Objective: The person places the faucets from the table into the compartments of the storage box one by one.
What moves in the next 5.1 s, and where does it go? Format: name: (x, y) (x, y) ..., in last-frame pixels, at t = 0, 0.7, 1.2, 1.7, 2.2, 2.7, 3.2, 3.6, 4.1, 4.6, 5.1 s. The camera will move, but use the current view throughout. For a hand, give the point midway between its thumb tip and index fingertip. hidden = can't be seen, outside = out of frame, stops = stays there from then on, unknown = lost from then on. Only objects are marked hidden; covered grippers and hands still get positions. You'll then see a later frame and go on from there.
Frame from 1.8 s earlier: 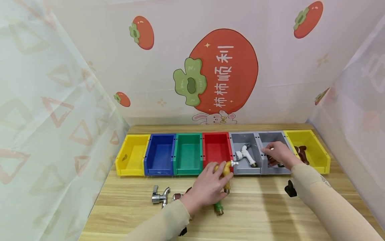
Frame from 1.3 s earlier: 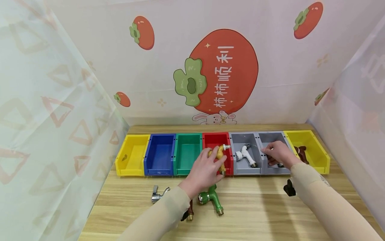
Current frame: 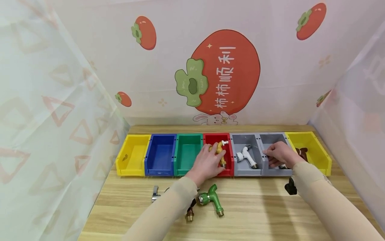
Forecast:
green faucet: (212, 197) (212, 197) (212, 197) (212, 197) (212, 197) (212, 197) (212, 197) (217, 199) (218, 194) (212, 180) (198, 160)
left hand: (222, 160) (223, 161) (223, 161) (222, 165) (222, 188) (222, 204) (223, 210) (223, 208) (222, 204) (216, 190) (202, 169)

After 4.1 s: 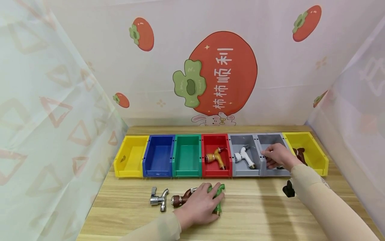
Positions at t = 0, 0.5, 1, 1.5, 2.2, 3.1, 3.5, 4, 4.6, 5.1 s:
green faucet: (215, 195) (210, 180) (196, 161) (191, 154) (190, 155) stops
left hand: (220, 204) (215, 190) (200, 169) (194, 160) (192, 159) (195, 176) (194, 197) (194, 211) stops

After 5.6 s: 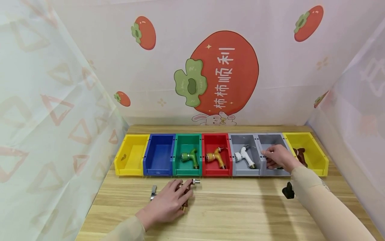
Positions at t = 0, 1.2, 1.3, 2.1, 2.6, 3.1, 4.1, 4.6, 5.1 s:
reddish-brown faucet: (184, 191) (161, 151) (161, 151) (162, 151) (162, 151) (163, 154) stops
left hand: (186, 202) (164, 160) (164, 159) (165, 157) (165, 157) (163, 161) (166, 176) (166, 194) (164, 206)

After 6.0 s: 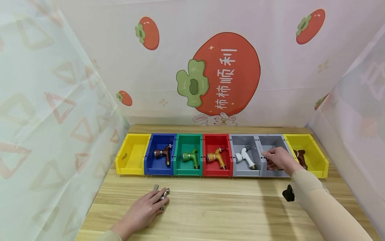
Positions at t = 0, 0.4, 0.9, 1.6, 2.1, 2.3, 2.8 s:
chrome faucet: (162, 196) (158, 189) (147, 172) (135, 156) (135, 155) (135, 155) (137, 159)
left hand: (163, 207) (159, 199) (148, 180) (138, 163) stops

